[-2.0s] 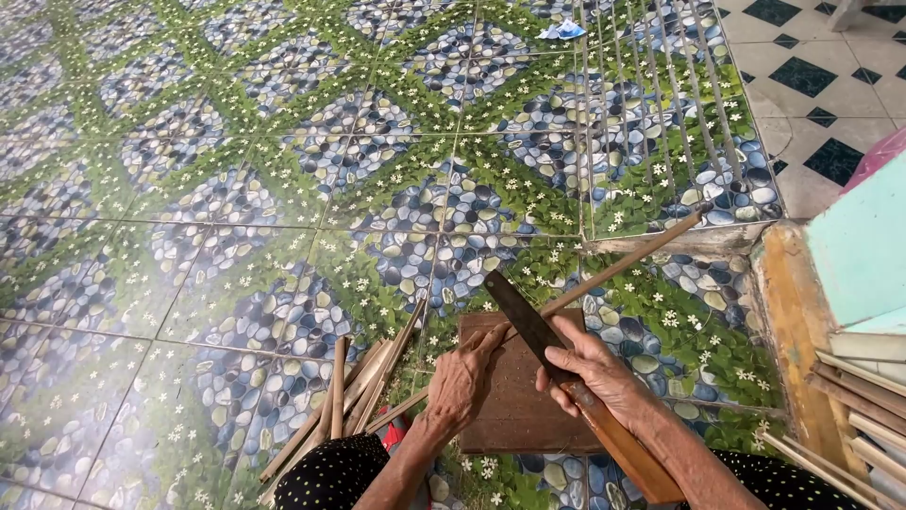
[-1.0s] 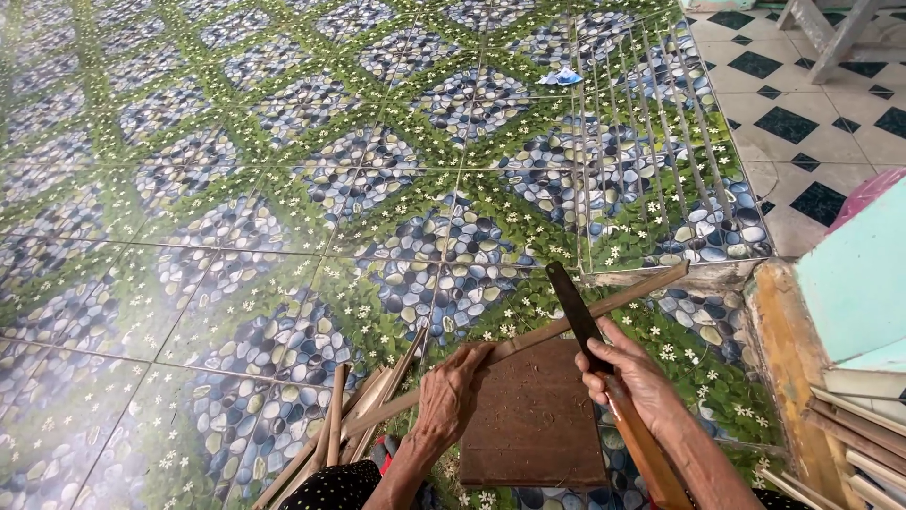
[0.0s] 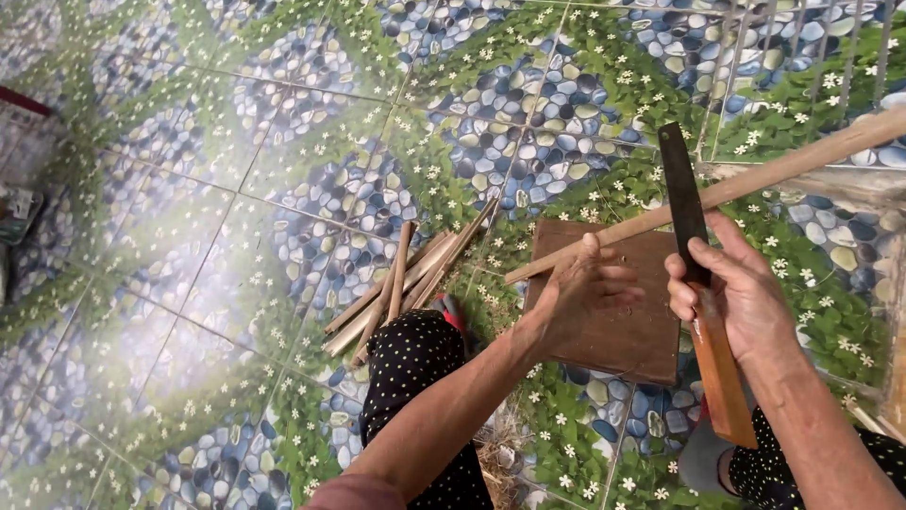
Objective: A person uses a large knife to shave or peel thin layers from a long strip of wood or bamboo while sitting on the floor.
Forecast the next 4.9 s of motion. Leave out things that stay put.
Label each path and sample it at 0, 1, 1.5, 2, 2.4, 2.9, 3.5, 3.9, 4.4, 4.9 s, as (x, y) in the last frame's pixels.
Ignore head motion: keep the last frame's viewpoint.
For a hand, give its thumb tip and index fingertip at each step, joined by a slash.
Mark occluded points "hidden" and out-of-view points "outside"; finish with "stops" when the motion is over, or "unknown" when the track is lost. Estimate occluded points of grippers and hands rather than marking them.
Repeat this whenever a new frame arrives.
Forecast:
large knife with wooden handle: (699, 283) (673, 307) (635, 312) (648, 314) (647, 304) (660, 292) (612, 290) (625, 288) (619, 283) (669, 265)
long bamboo strip: (708, 197) (478, 190) (527, 189) (529, 204) (518, 210) (507, 201) (528, 227) (530, 252) (530, 251) (521, 210)
left hand: (588, 237)/(624, 252) (485, 189)/(496, 181) (539, 191)/(550, 187) (546, 201)/(554, 200) (547, 213)/(555, 208) (539, 208)/(544, 208) (562, 228)/(567, 224) (563, 250)/(561, 251) (565, 247)/(563, 249) (559, 218)/(566, 225)
right hand: (689, 248)/(682, 214) (652, 270)/(636, 258) (621, 285)/(620, 277) (618, 283)/(635, 263) (616, 277)/(633, 258) (633, 260)/(634, 245) (605, 293)/(603, 261) (626, 291)/(620, 277) (613, 298)/(610, 301) (656, 254)/(648, 251)

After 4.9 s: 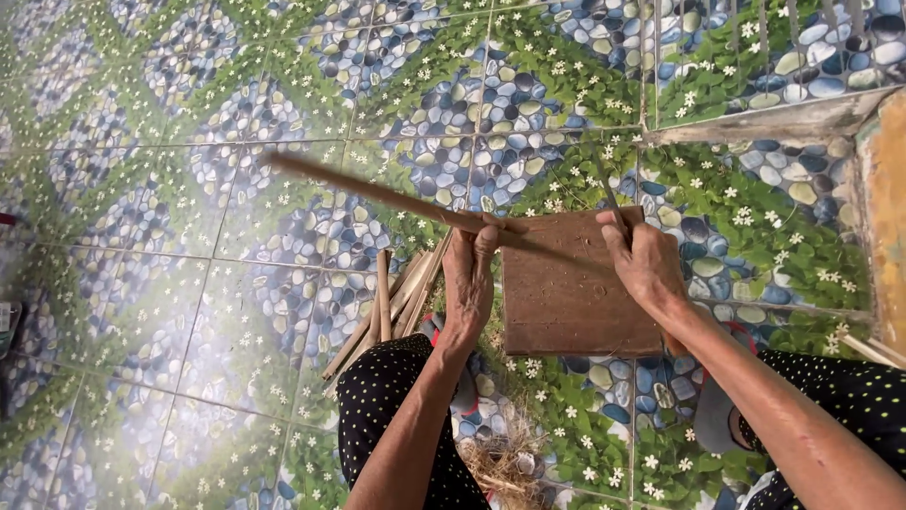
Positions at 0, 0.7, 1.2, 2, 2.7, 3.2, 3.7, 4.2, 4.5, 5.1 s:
large knife with wooden handle: (626, 237) (644, 217) (747, 167) (600, 259) (646, 236) (740, 167) (720, 180) (676, 253) (703, 233) (636, 293)
long bamboo strip: (456, 220) (581, 272) (559, 284) (541, 299) (558, 294) (602, 301) (566, 297) (575, 296) (609, 253) (589, 218)
left hand: (493, 219)/(504, 223) (600, 264)/(593, 281) (568, 253)/(565, 263) (547, 249)/(554, 229) (565, 258)/(577, 235) (601, 292)/(615, 261) (585, 274)/(597, 257) (597, 287)/(612, 258) (575, 307)/(582, 272) (549, 253)/(547, 242)
right hand: (610, 229)/(604, 228) (614, 210)/(613, 220) (704, 162)/(702, 175) (591, 258)/(585, 230) (621, 237)/(617, 197) (711, 166)/(722, 137) (713, 165)/(712, 152) (653, 213)/(647, 203) (688, 190)/(685, 179) (607, 255)/(600, 224)

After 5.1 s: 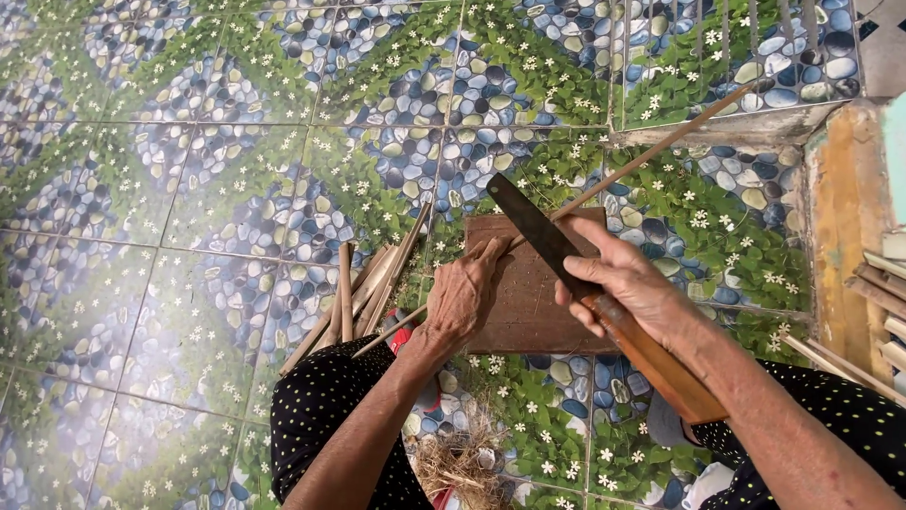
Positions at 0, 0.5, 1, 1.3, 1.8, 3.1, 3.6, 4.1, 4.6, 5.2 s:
large knife with wooden handle: (595, 297) (622, 273) (659, 258) (718, 242) (678, 240) (646, 247) (620, 266) (627, 256) (604, 277) (617, 271)
long bamboo strip: (552, 220) (542, 225) (530, 230) (518, 230) (509, 204) (521, 215) stops
left hand: (511, 255)/(510, 242) (502, 258)/(507, 240) (491, 255)/(496, 238) (477, 252)/(486, 235) (474, 228)/(477, 221) (488, 254)/(495, 236) (510, 261)/(509, 231) (491, 250)/(491, 222) stops
right hand: (567, 260)/(562, 227) (593, 238)/(585, 204) (643, 220)/(632, 193) (706, 203)/(696, 164) (663, 210)/(647, 160) (631, 212)/(624, 163) (599, 232)/(588, 190) (612, 218)/(601, 182) (584, 244)/(569, 207) (589, 233)/(578, 194)

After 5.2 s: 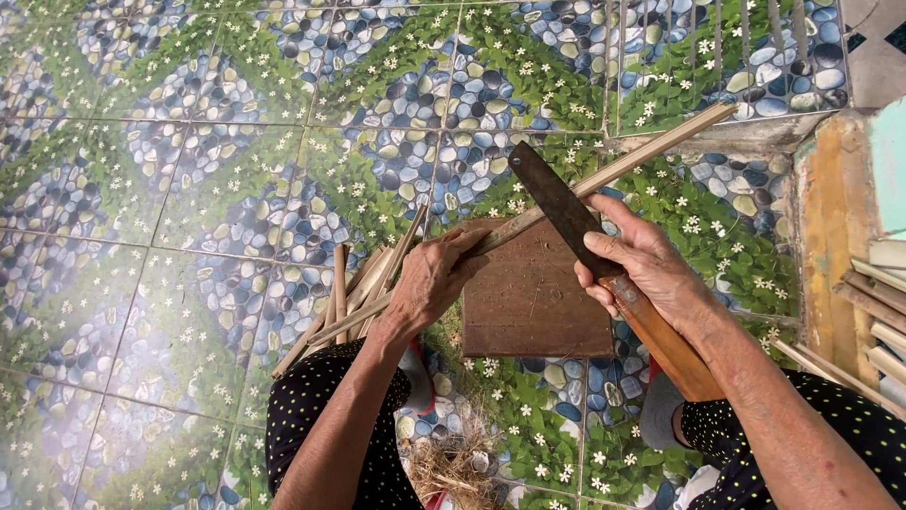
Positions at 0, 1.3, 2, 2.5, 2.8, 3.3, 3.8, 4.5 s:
large knife with wooden handle: (613, 276) (630, 272) (609, 274) (584, 292) (614, 266) (622, 265) (694, 243) (593, 285)
long bamboo strip: (520, 222) (493, 223) (495, 230) (498, 231) (490, 233) (490, 234) (465, 243) (502, 222)
left hand: (489, 256)/(491, 230) (467, 247)/(477, 236) (482, 242)/(481, 242) (484, 243)/(482, 247) (479, 244)/(476, 245) (475, 245)/(475, 244) (456, 247)/(459, 242) (487, 239)/(487, 215)
right hand: (586, 239)/(575, 200) (615, 233)/(596, 209) (586, 235)/(568, 234) (559, 255)/(539, 255) (592, 226)/(572, 223) (601, 223)/(585, 225) (676, 197)/(659, 193) (574, 246)/(560, 251)

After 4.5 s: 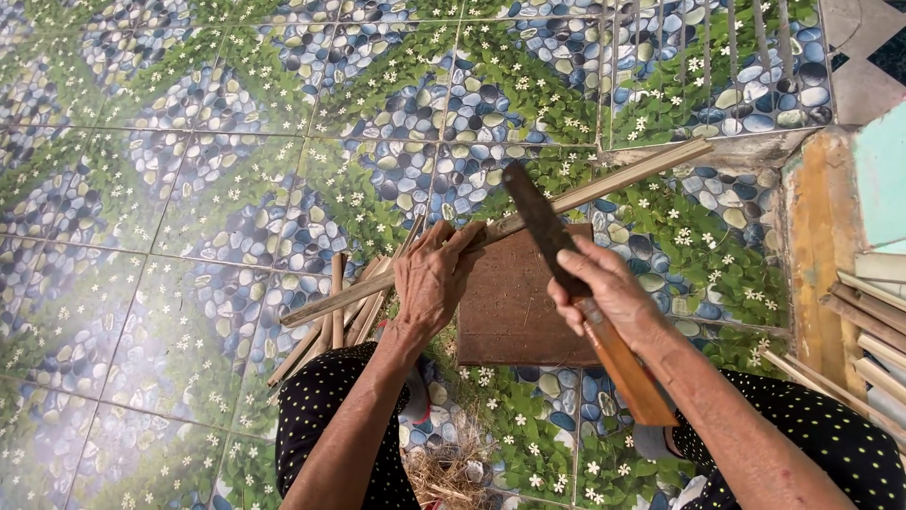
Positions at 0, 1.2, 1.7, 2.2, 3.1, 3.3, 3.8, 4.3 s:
large knife with wooden handle: (583, 295) (712, 229) (576, 292) (579, 284) (642, 258) (649, 263) (670, 258) (663, 236)
long bamboo strip: (495, 232) (483, 231) (508, 230) (504, 240) (477, 247) (475, 247) (483, 229) (548, 210)
left hand: (481, 249)/(481, 226) (448, 251)/(453, 235) (491, 249)/(488, 246) (489, 254)/(488, 253) (459, 259)/(460, 258) (457, 260)/(461, 261) (463, 248)/(463, 249) (472, 267)/(471, 236)
right hand: (565, 257)/(551, 262) (711, 187)/(716, 196) (555, 252)/(539, 254) (561, 245)/(547, 249) (625, 216)/(617, 220) (630, 221)/(621, 225) (661, 212)/(636, 191) (656, 196)/(653, 158)

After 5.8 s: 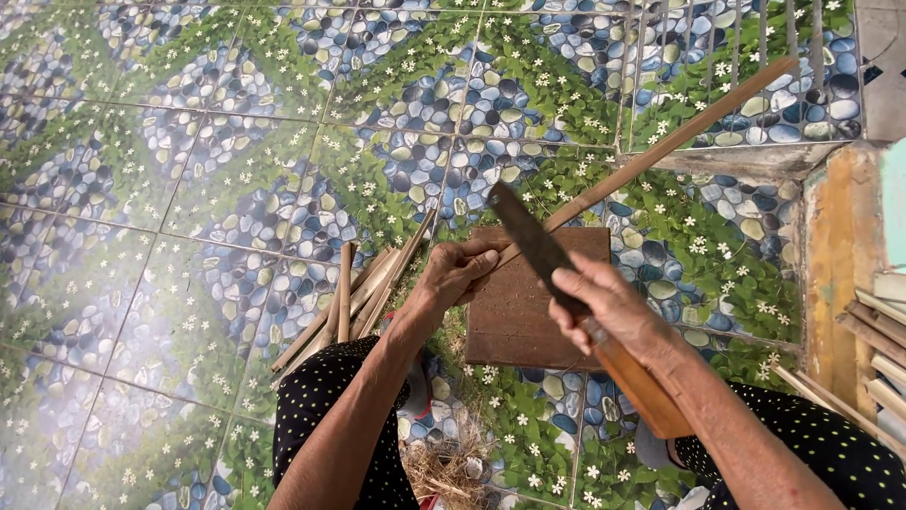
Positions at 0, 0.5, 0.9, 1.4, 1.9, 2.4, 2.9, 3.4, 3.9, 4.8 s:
large knife with wooden handle: (583, 312) (620, 280) (636, 273) (583, 319) (607, 293) (588, 311) (622, 284) (586, 312) (624, 279) (577, 313)
long bamboo strip: (602, 190) (597, 188) (584, 210) (584, 219) (590, 212) (591, 208) (579, 217) (573, 213) (568, 215) (578, 204)
left hand: (490, 255)/(501, 248) (489, 258)/(500, 250) (486, 261)/(496, 251) (502, 273)/(509, 262) (502, 268)/(505, 289) (503, 266)/(509, 280) (500, 268)/(504, 278) (500, 262)/(504, 250) (495, 264)/(501, 252) (499, 266)/(495, 263)
right hand: (560, 277)/(542, 283) (601, 238)/(590, 247) (624, 226)/(610, 226) (558, 281)/(544, 266) (583, 252)/(566, 251) (568, 269)/(551, 269) (601, 238)/(592, 245) (558, 272)/(545, 273) (604, 232)/(594, 236) (553, 275)/(536, 282)

